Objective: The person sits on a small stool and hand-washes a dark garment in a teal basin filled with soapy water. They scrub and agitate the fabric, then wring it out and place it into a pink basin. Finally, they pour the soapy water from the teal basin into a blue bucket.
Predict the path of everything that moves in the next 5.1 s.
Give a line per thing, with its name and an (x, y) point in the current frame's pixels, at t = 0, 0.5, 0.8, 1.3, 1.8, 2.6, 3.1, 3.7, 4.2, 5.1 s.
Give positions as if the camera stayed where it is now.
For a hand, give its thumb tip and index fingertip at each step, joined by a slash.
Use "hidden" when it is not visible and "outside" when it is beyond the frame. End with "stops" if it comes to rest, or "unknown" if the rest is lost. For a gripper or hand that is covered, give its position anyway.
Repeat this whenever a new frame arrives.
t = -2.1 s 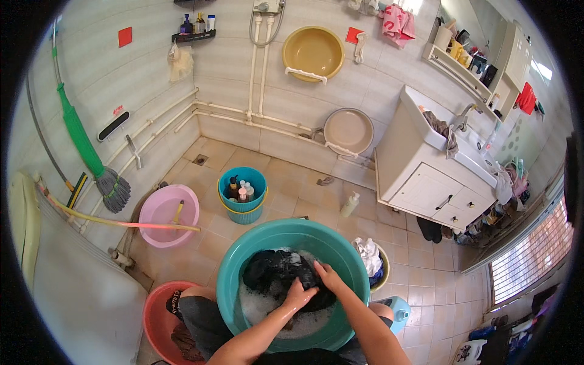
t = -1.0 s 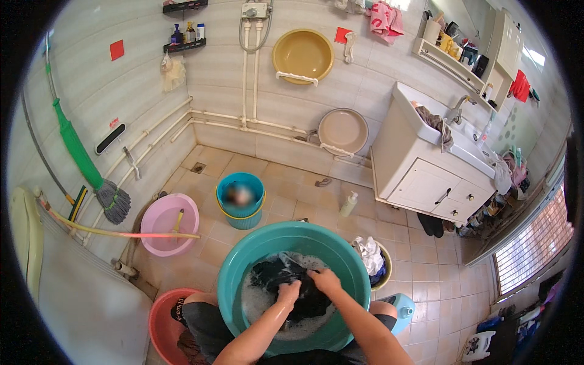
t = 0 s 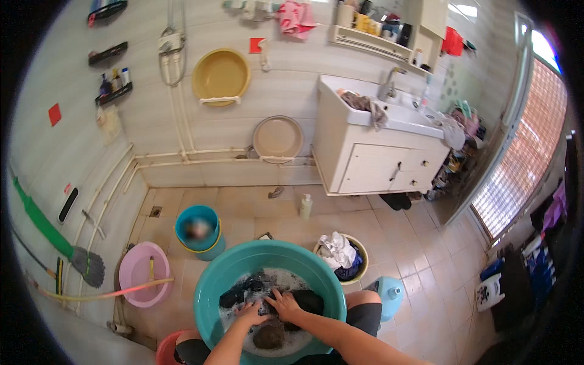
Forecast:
black garment: (272, 303) (274, 303) (255, 290) (270, 277) (272, 282) (273, 298) (282, 297) (298, 305) (302, 297) (297, 304)
left hand: (271, 317)/(257, 299) (268, 329)/(246, 294) (270, 309)/(262, 291) (227, 285)/(228, 278) (248, 285)/(258, 277) (244, 288)/(269, 284) (260, 292)/(258, 280) (290, 308)/(285, 289) (298, 319)/(295, 296) (291, 326)/(293, 313)
right hand: (279, 311)/(265, 292) (266, 290)/(264, 265) (259, 294)/(249, 255) (319, 268)/(310, 250) (302, 275)/(277, 276) (283, 295)/(277, 280) (298, 275)/(283, 275) (295, 282)/(281, 282) (290, 289)/(284, 284) (288, 292)/(280, 284)

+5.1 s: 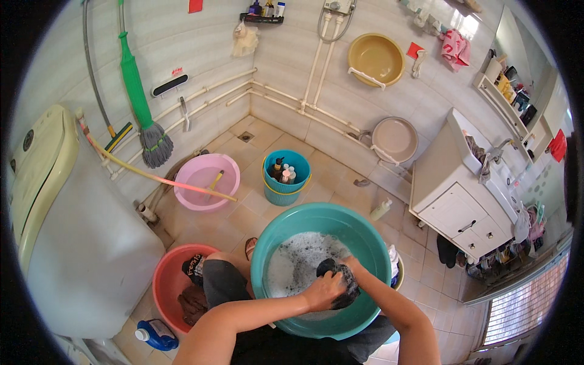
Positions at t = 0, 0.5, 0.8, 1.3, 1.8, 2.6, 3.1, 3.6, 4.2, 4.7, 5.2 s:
black garment: (340, 283) (335, 280) (337, 275) (350, 272) (345, 279) (331, 272) (324, 269) (349, 258) (350, 262) (340, 267) (342, 269)
left hand: (331, 297)/(341, 287) (323, 280)/(328, 255) (326, 274)/(328, 256) (350, 278)/(343, 249) (345, 279)/(352, 257) (326, 260)/(323, 243) (310, 245)/(312, 247) (324, 234)/(330, 236) (310, 242)/(317, 248) (299, 238)/(311, 242) (297, 239)/(310, 242)
right hand: (335, 269)/(332, 258) (348, 270)/(346, 264) (358, 268)/(354, 260) (362, 260)/(351, 256) (349, 263)/(338, 260) (346, 265)/(341, 261) (322, 288)/(342, 255) (349, 271)/(370, 246) (355, 271)/(373, 252) (336, 282)/(354, 262) (334, 281)/(352, 259)

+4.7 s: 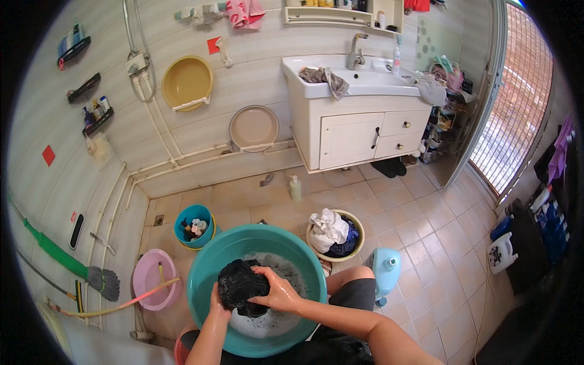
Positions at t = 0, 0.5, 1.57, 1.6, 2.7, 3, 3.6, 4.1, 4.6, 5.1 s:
black garment: (242, 287) (244, 287) (117, 307) (111, 312) outside outside outside stops
left hand: (216, 280)/(229, 275) (214, 282)/(227, 275) (122, 299)/(116, 291) (116, 303)/(109, 296) outside outside (172, 336)/(168, 333) (213, 307)/(190, 293) (209, 308)/(189, 292) (209, 302)/(191, 288)
right hand: (252, 299)/(256, 272) (250, 299)/(256, 270) (211, 284)/(201, 256) (213, 280)/(204, 255) (238, 271)/(235, 259) (250, 275)/(245, 265) (295, 268)/(283, 256) (314, 257)/(314, 232) (312, 255)/(311, 232) (311, 247)/(314, 228)

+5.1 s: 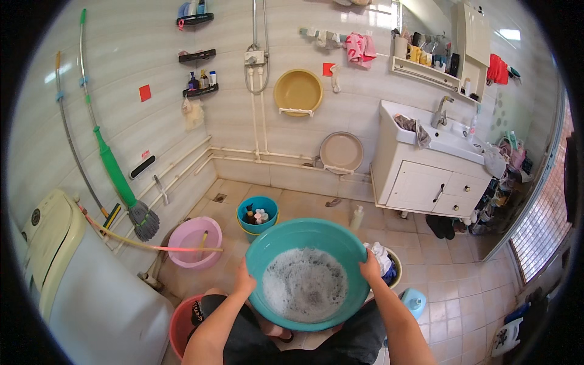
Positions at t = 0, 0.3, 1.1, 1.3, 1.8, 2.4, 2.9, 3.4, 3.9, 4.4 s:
large teal basin: (308, 274) (317, 264) (318, 260) (318, 260) (318, 261) (318, 257) stops
left hand: (251, 275)/(242, 257) (266, 275)/(254, 258) (267, 270)/(256, 257) (266, 271)/(256, 259) (267, 271)/(256, 258) (271, 268)/(260, 257) (270, 261)/(260, 248) stops
right hand: (360, 263)/(368, 247) (370, 267)/(380, 255) (371, 269)/(381, 257) (372, 268)/(381, 257) (372, 269)/(382, 257) (369, 262)/(372, 247) (308, 266)/(315, 262) (276, 243)/(288, 232) (295, 221)/(305, 211) (294, 222)/(298, 213)

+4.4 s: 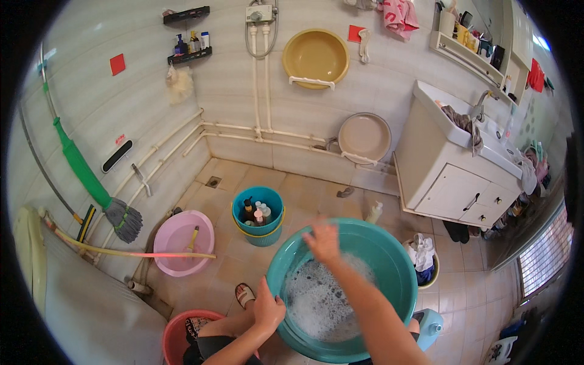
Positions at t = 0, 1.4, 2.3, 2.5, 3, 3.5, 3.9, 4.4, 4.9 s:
left hand: (277, 298)/(263, 277) (273, 285)/(263, 273) (274, 290)/(262, 275) (276, 290)/(265, 276) (276, 289)/(265, 274) (273, 291)/(262, 276) (275, 288)/(265, 274) (275, 289)/(265, 277) (277, 295)/(263, 283)
right hand: (305, 237)/(311, 225) (369, 319)/(369, 303) (340, 239)/(333, 220) (292, 254)/(276, 242) (359, 332)/(358, 324) (319, 287)/(322, 280) (357, 322)/(353, 314) (330, 339)/(332, 336) (400, 290)/(407, 270)

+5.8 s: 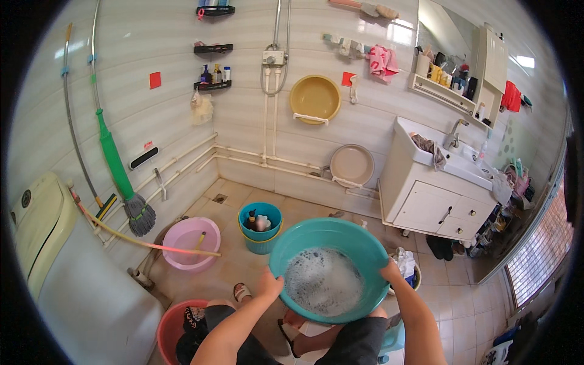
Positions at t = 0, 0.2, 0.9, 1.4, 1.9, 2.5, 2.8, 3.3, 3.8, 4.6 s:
large teal basin: (329, 270) (336, 266) (356, 244) stops
blue bucket with bottles: (260, 226) (260, 226) (260, 226) (260, 226) (260, 226) (260, 226) (260, 226) (260, 226) (260, 226) (292, 225)
orange plastic stool: (294, 319) (304, 315) (332, 296) (327, 289) stops
left hand: (280, 277)/(270, 269) (292, 276)/(280, 266) (325, 267)/(315, 265) (287, 256)/(281, 252) (242, 251)/(233, 244) (243, 243)/(235, 231) (235, 225)/(229, 209) (243, 192)/(238, 178) (242, 216)/(236, 207) (272, 224)/(272, 223)
right hand: (379, 268)/(387, 259) (384, 268)/(394, 258) (396, 264)/(410, 254) (381, 258)/(391, 240) (292, 224)/(286, 211) (279, 235)/(270, 230) (281, 231)/(274, 221) (287, 215)/(286, 202) (283, 230)/(290, 228) (314, 232)/(317, 234)

